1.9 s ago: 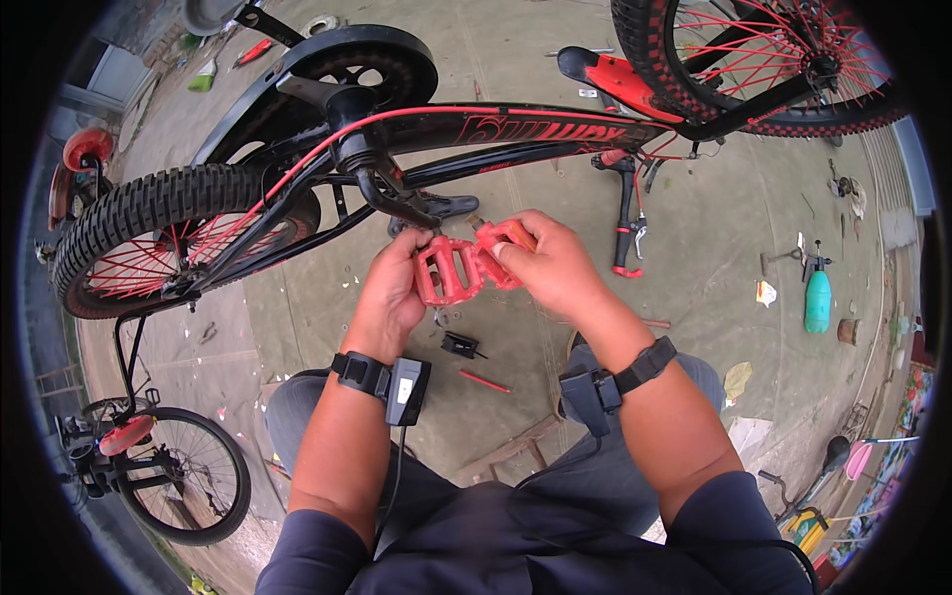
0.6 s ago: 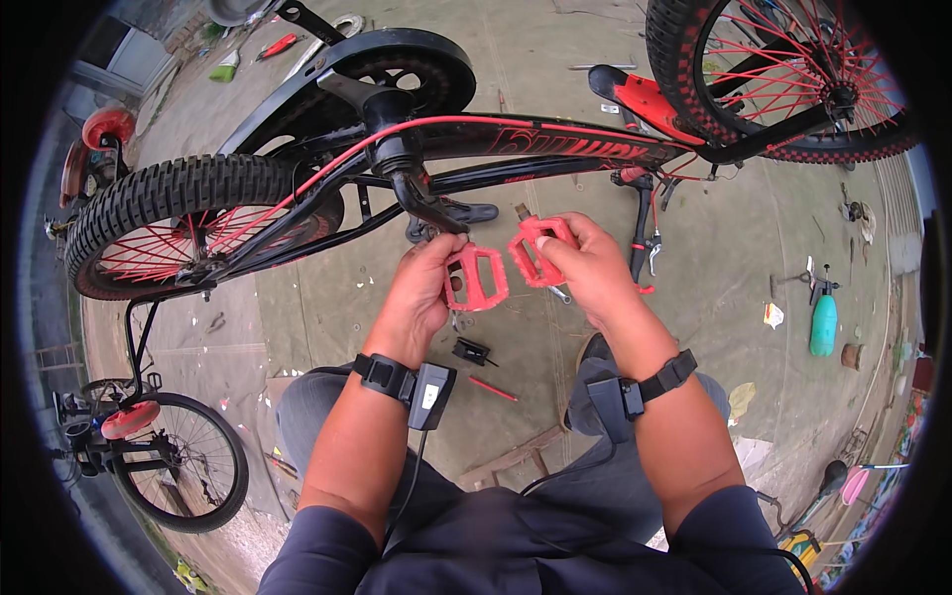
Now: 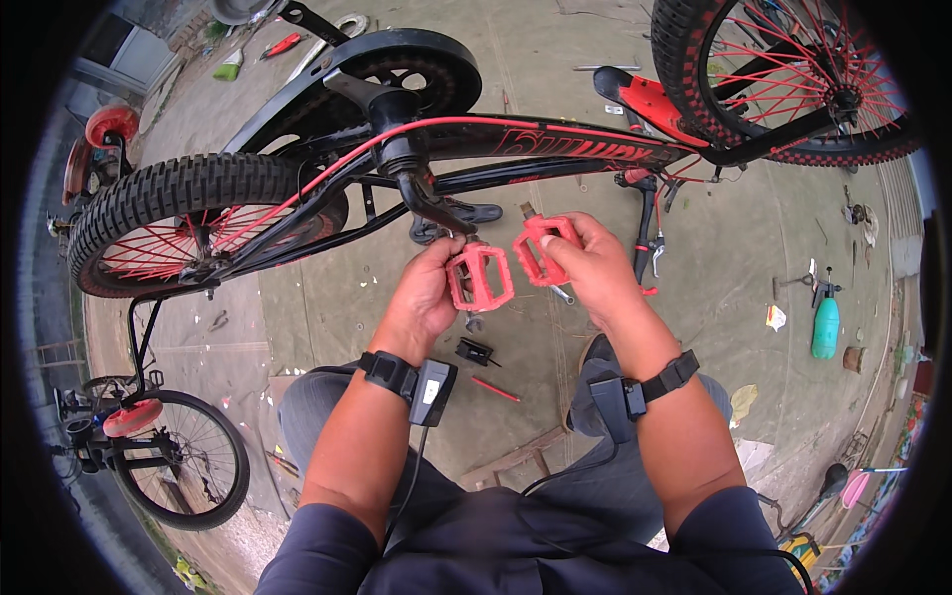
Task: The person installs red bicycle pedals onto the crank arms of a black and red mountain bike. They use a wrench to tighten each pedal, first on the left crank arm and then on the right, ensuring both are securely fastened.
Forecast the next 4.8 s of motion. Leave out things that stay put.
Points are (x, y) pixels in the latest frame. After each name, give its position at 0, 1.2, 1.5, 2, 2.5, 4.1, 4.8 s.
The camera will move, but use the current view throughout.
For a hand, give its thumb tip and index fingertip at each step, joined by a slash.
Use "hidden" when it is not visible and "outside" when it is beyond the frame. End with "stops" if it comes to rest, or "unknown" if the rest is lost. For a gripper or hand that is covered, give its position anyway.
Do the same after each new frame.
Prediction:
red bicycle pedal: (479, 278) (465, 263) (459, 259) (488, 276) (487, 280) (478, 279) (478, 279)
red bicycle pedal: (547, 250) (499, 292) (447, 330) (362, 297) (361, 293) (430, 288) (404, 282)
silver combination wrench: (472, 318) (393, 289) (403, 327) (313, 308) (312, 302) (369, 300) (371, 304)
left hand: (457, 236)/(472, 241) (406, 254)/(421, 258) (421, 313)/(430, 308) (324, 282)/(348, 267) (324, 278)/(347, 264) (401, 275)/(409, 281) (372, 265)/(386, 254)
right hand: (545, 236)/(540, 226) (505, 275)/(491, 245) (475, 287)/(463, 265) (486, 236)/(468, 249) (487, 239)/(473, 245) (475, 531)/(432, 503) (441, 502)/(406, 469)

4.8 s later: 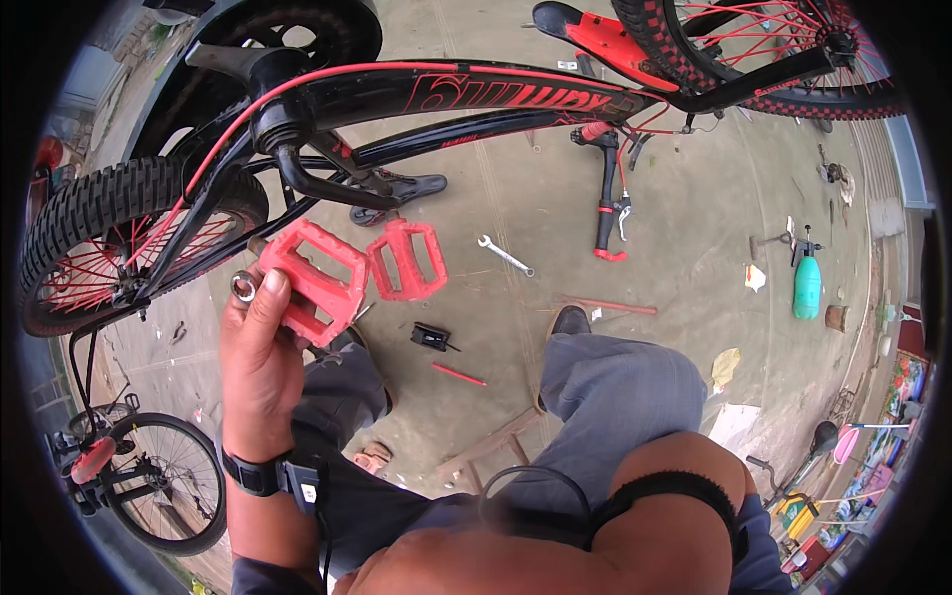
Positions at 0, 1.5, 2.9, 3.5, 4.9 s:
red bicycle pedal: (311, 281) (432, 291) (477, 253) (468, 287) (452, 286)
silver combination wrench: (277, 312) (289, 329) (255, 282) (318, 244) (309, 228)
left hand: (269, 267)/(291, 250) (247, 277)/(280, 272) (275, 256)/(285, 262) (338, 226)/(339, 238) (300, 208)/(320, 217)
right hand: (372, 550)/(321, 518) (439, 352)/(376, 241) (479, 285)/(454, 222) (455, 304)/(434, 262) (436, 306)/(417, 266)

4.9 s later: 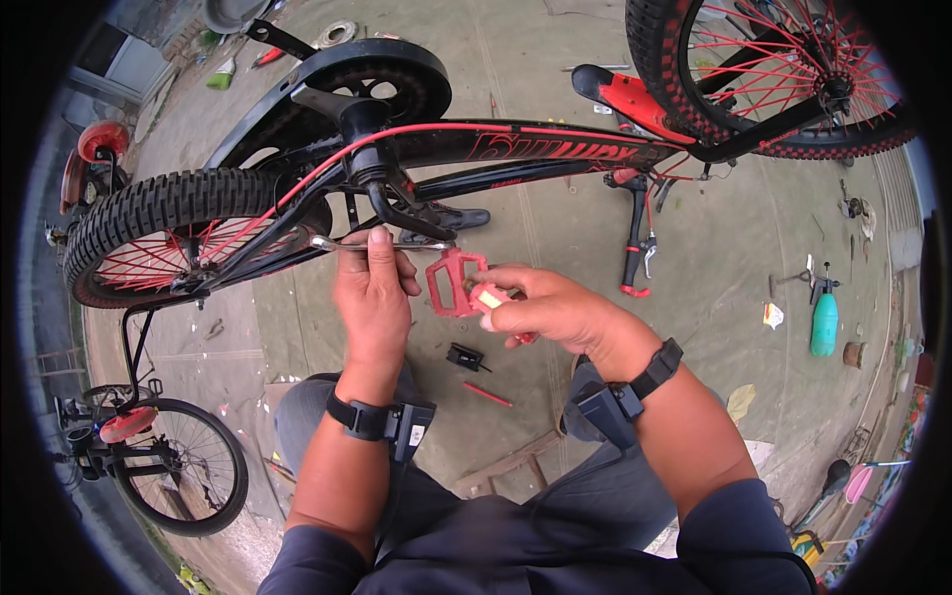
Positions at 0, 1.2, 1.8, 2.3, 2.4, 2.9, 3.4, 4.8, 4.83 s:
left hand: (378, 230)/(391, 239) (391, 234)/(401, 241) (382, 244)/(401, 254) (379, 236)/(395, 245) (401, 237)/(406, 244) (404, 241)/(413, 249) (385, 237)/(393, 247) (427, 244)/(423, 250) (412, 240)/(414, 248)

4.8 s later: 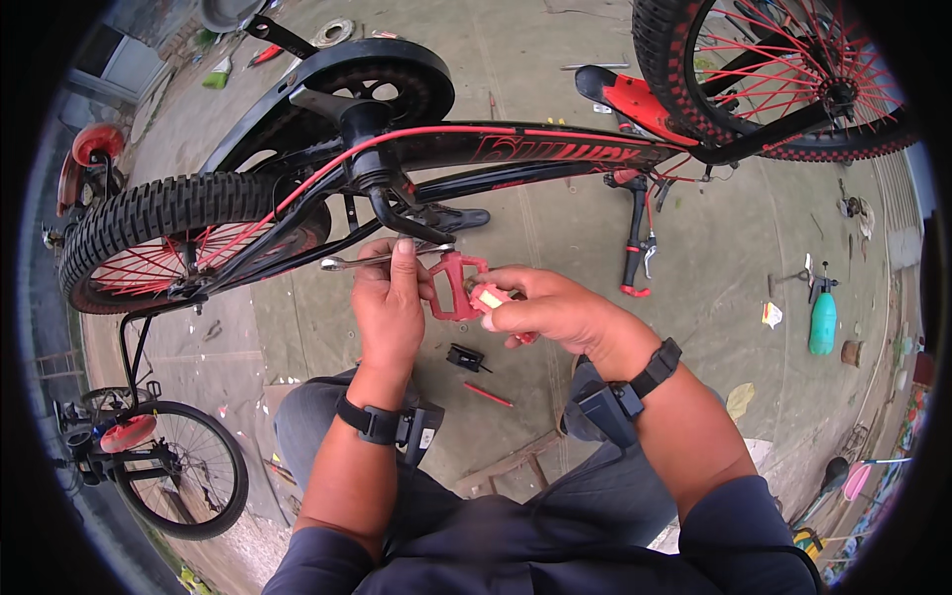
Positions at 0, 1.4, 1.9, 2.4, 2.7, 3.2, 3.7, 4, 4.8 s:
silver combination wrench: (388, 257) (364, 264) (443, 281) (384, 260) (375, 257) (438, 267) (365, 264) (397, 261) (364, 259)
left hand: (412, 243)/(414, 252) (357, 245)/(377, 256) (464, 262)/(444, 256) (366, 248)/(385, 258) (382, 240)/(393, 250) (452, 254)/(437, 254) (356, 245)/(376, 260) (432, 248)/(420, 250) (365, 241)/(379, 255)

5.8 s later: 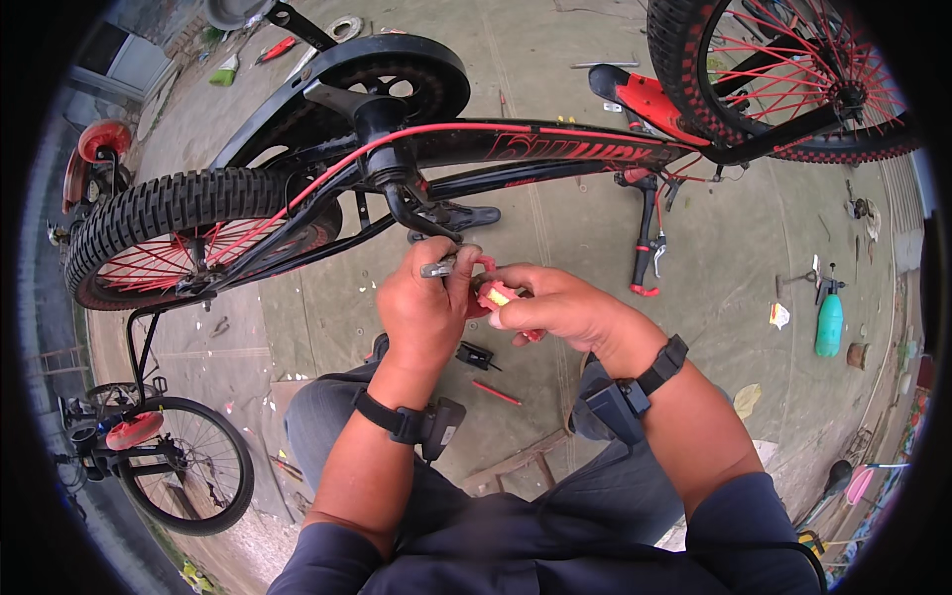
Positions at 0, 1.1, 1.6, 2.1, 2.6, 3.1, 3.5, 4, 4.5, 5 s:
red bicycle pedal: (480, 277) (466, 283) (470, 282) (461, 284) (472, 283) (461, 283) (472, 283) (462, 283) (466, 283) (476, 281)
silver combination wrench: (443, 266) (405, 254) (415, 262) (378, 256) (419, 264) (376, 261) (418, 257) (397, 258) (397, 261) (405, 256)
left hand: (470, 250)/(451, 252) (432, 242)/(421, 247) (443, 246)/(434, 253) (389, 241)/(393, 251) (442, 248)/(432, 253) (371, 245)/(388, 258) (454, 248)/(434, 247) (416, 243)/(417, 251) (391, 244)/(412, 255) (394, 243)/(408, 253)
right hand: (496, 318)/(475, 293) (497, 316)/(480, 288) (496, 318)/(482, 287) (495, 318)/(481, 286) (496, 319)/(477, 291) (493, 317)/(479, 286) (494, 318)/(478, 291) (494, 317)/(478, 291) (500, 315)/(486, 282) (511, 312)/(494, 278)

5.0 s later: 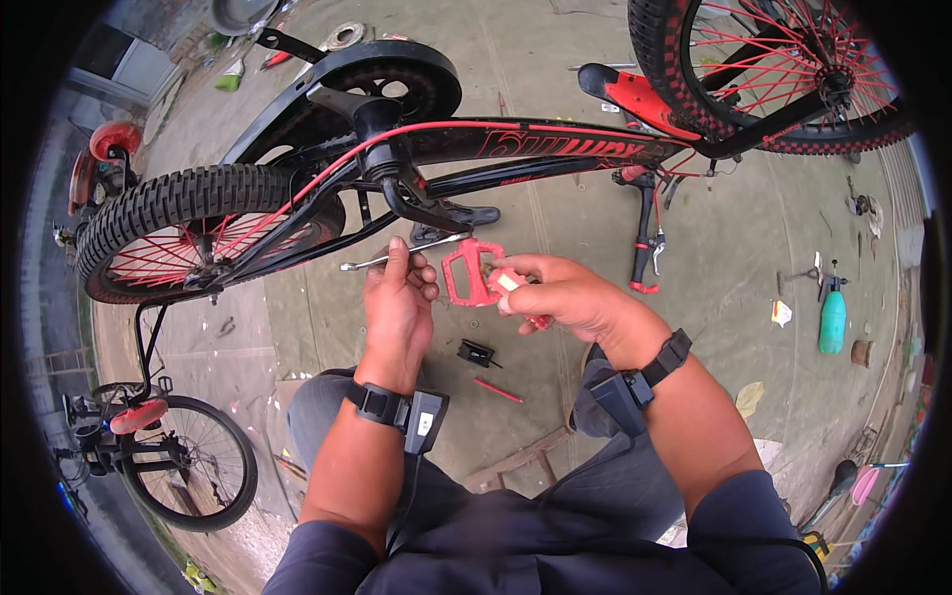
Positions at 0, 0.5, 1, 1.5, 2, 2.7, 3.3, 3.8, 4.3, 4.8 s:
red bicycle pedal: (472, 274) (471, 273) (472, 272) (488, 266) (491, 263) (469, 270) (466, 270) (480, 267) (481, 268) (491, 267)
red bicycle pedal: (513, 290) (513, 289) (511, 290) (523, 301) (524, 300) (498, 311) (499, 308) (512, 306) (514, 308) (525, 305)
silver combination wrench: (405, 251) (412, 256) (425, 248) (444, 246) (444, 245) (429, 257) (421, 252) (434, 250) (436, 250) (442, 248)
left hand: (393, 238)/(407, 248) (395, 250)/(384, 252) (419, 237)/(398, 259) (430, 232)/(419, 251) (432, 234)/(425, 251) (424, 263)/(404, 275) (428, 259)/(401, 262) (443, 257)/(417, 261) (445, 257)/(417, 261) (451, 256)/(429, 256)
right hand: (505, 302)/(490, 272) (500, 299)/(486, 279) (496, 305)/(480, 276) (485, 296)/(485, 282) (482, 287)/(487, 285) (465, 299)/(473, 292) (458, 295)/(465, 292) (473, 292)/(475, 287) (475, 293)/(479, 284) (483, 291)/(492, 284)

